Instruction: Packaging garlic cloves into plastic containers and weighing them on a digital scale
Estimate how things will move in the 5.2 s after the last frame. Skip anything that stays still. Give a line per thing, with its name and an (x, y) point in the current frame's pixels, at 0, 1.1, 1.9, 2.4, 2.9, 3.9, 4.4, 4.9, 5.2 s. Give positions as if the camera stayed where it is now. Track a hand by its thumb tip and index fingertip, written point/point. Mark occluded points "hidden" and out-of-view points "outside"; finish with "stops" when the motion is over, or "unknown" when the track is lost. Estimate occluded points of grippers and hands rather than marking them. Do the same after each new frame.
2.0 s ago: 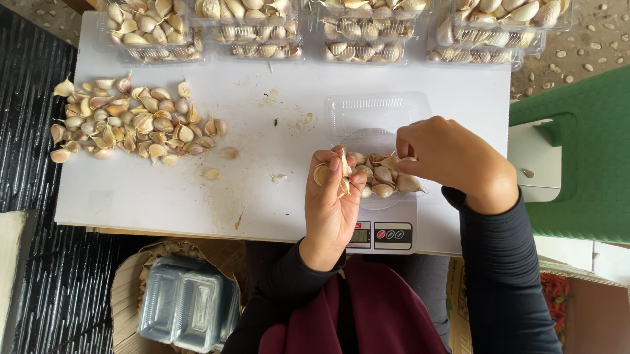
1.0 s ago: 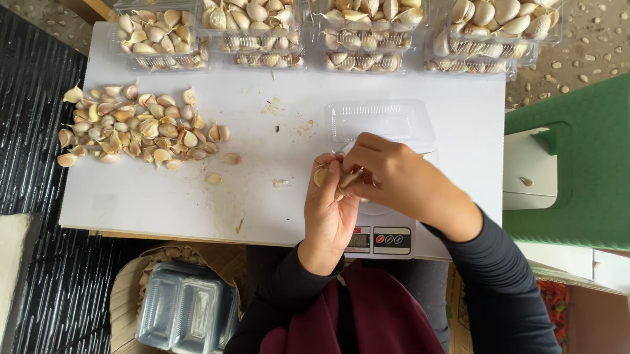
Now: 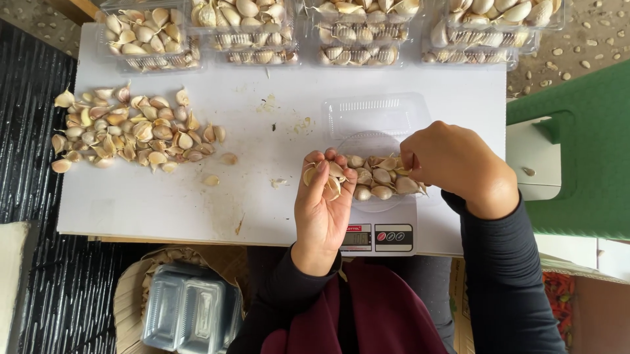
left hand: (323, 163)/(320, 161) (316, 169)/(321, 159) (318, 168)/(317, 162) (319, 166)/(318, 161) (318, 166)/(317, 161) (321, 167)/(315, 163) (315, 167)/(316, 159) (305, 167)/(320, 158) (312, 170)/(323, 158)
right hand: (420, 167)/(415, 169) (343, 190)/(325, 178) (407, 177)/(409, 168) (406, 169)/(410, 166) (400, 163)/(406, 160) (416, 169)/(412, 176) (391, 167)/(397, 160) (330, 192)/(328, 181) (336, 189)/(341, 187)

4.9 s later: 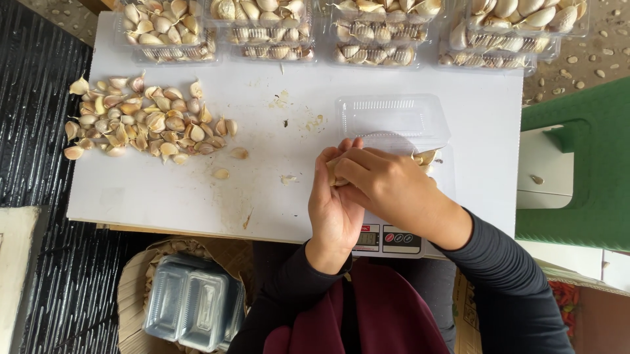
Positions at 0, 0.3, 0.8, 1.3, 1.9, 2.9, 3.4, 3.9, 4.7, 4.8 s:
handful of garlic cloves: (337, 175) (339, 178) (319, 165) (321, 165) (323, 165) (322, 164) (324, 164) (323, 164) (326, 163) (328, 163)
left hand: (319, 161)/(335, 152) (326, 164)/(338, 153) (300, 162)/(308, 150) (304, 162)/(311, 152) (307, 161)/(313, 152) (306, 160)/(312, 152) (308, 159)/(315, 153) (308, 160)/(314, 152) (312, 160)/(317, 151) (315, 160)/(321, 150)
right hand: (344, 187)/(342, 177) (350, 185)/(356, 183) (382, 173)/(388, 164) (390, 161)/(397, 151) (393, 182)/(395, 176) (378, 164)/(385, 158) (398, 184)/(394, 177) (378, 170)/(374, 162) (388, 172)/(390, 165) (378, 166)/(381, 156)

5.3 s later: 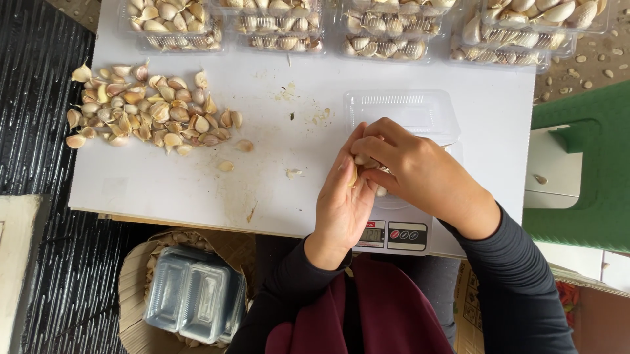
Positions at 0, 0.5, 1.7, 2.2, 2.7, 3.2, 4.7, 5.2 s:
garlic clove: hidden hidden (357, 161) (359, 162) (372, 158) (374, 158) (374, 156) (368, 160)
few garlic cloves: (366, 160) (406, 149) (416, 165) (417, 162) (421, 160) (417, 159) (396, 149) (392, 147)
left hand: (347, 158)/(363, 122) (358, 164)/(368, 128) (363, 172)/(374, 151) (358, 167)/(375, 146) (372, 164)/(375, 148) (370, 165)/(383, 145) (369, 154)/(370, 142) (365, 155)/(367, 142)
right hand: (366, 174)/(361, 153) (407, 155)/(400, 148) (434, 159)/(412, 171) (433, 155)/(415, 162) (445, 155)/(425, 154) (437, 154)/(422, 163) (397, 156)/(394, 145) (395, 157)/(393, 144)

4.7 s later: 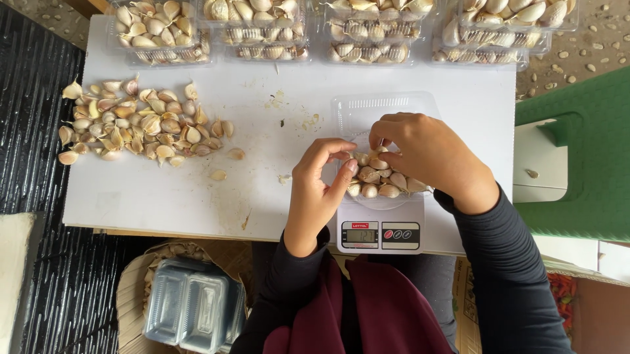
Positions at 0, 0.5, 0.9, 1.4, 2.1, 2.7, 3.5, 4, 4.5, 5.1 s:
few garlic cloves: (382, 151) (378, 151) (384, 156) (396, 153) (413, 156) (401, 158) hidden hidden hidden hidden
handful of garlic cloves: hidden hidden hidden hidden hidden hidden (177, 143) (198, 135) (223, 140) (240, 138)
small cluster of garlic cloves: hidden hidden hidden hidden hidden hidden (179, 159) (200, 148) (232, 153) (241, 138)
left hand: (354, 158)/(354, 147) (351, 160)/(352, 146) (352, 161)/(353, 146) (352, 161)/(353, 147) (377, 178)/(386, 167) (361, 176)/(364, 156) (140, 189)/(114, 187) (143, 179)/(124, 175) (162, 168)/(147, 162) (180, 162)/(168, 156)
right hand: (383, 159)/(379, 148) (381, 160)/(378, 147) (381, 161)/(378, 156) (392, 166)/(387, 153) (424, 158)/(413, 157) (418, 153)/(417, 154) (208, 186)/(163, 153) (208, 154)/(197, 136) (215, 141)/(213, 133) (235, 129)/(229, 125)

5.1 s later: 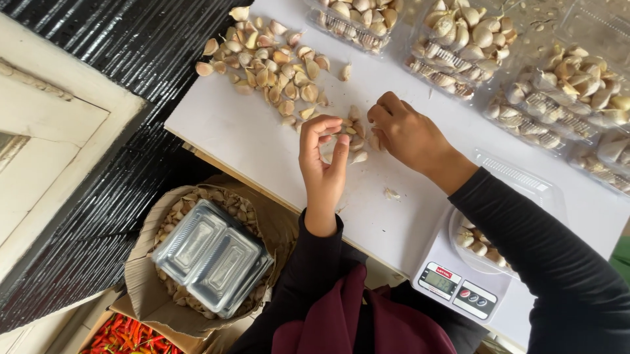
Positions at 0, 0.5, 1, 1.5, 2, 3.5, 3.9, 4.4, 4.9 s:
handful of garlic cloves: (379, 136) (428, 137) (570, 217) (573, 225) (581, 238) outside outside (611, 260) outside
left hand: (345, 134)/(339, 123) (362, 140)/(360, 129) (489, 212)/(492, 199) (512, 247)/(530, 234) (562, 263)/(584, 252) (564, 267)/(572, 273) (607, 282)/(608, 252) (577, 270)/(575, 244) (499, 260)/(526, 253)
right hand: (379, 125)/(378, 120) (417, 139)/(418, 129) (556, 218)/(559, 209) (553, 226)/(561, 214) (565, 228)/(564, 218) outside outside (590, 243)/(587, 235) outside

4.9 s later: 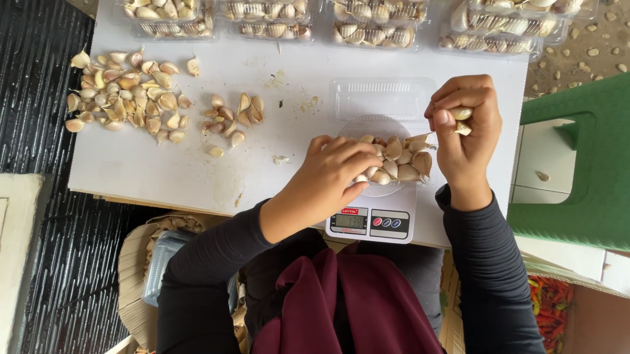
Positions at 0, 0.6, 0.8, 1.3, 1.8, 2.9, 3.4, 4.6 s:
handful of garlic cloves: (461, 120) (459, 117) (438, 134) (423, 137) (410, 139) (402, 148) (409, 143) (407, 144)
left hand: (364, 184)/(378, 167) (366, 172)/(376, 175) (387, 142)/(398, 121) (416, 167)/(420, 149) (348, 162)/(349, 158) (367, 149)/(373, 130) (348, 172)/(351, 170) (390, 166)/(401, 131)
right hand: (443, 107)/(442, 107) (440, 104)/(436, 110) (409, 124)/(415, 121) (384, 133)/(397, 134) (384, 132)/(393, 132) (380, 149)/(385, 139) (380, 138)/(392, 133) (390, 150)/(387, 128)

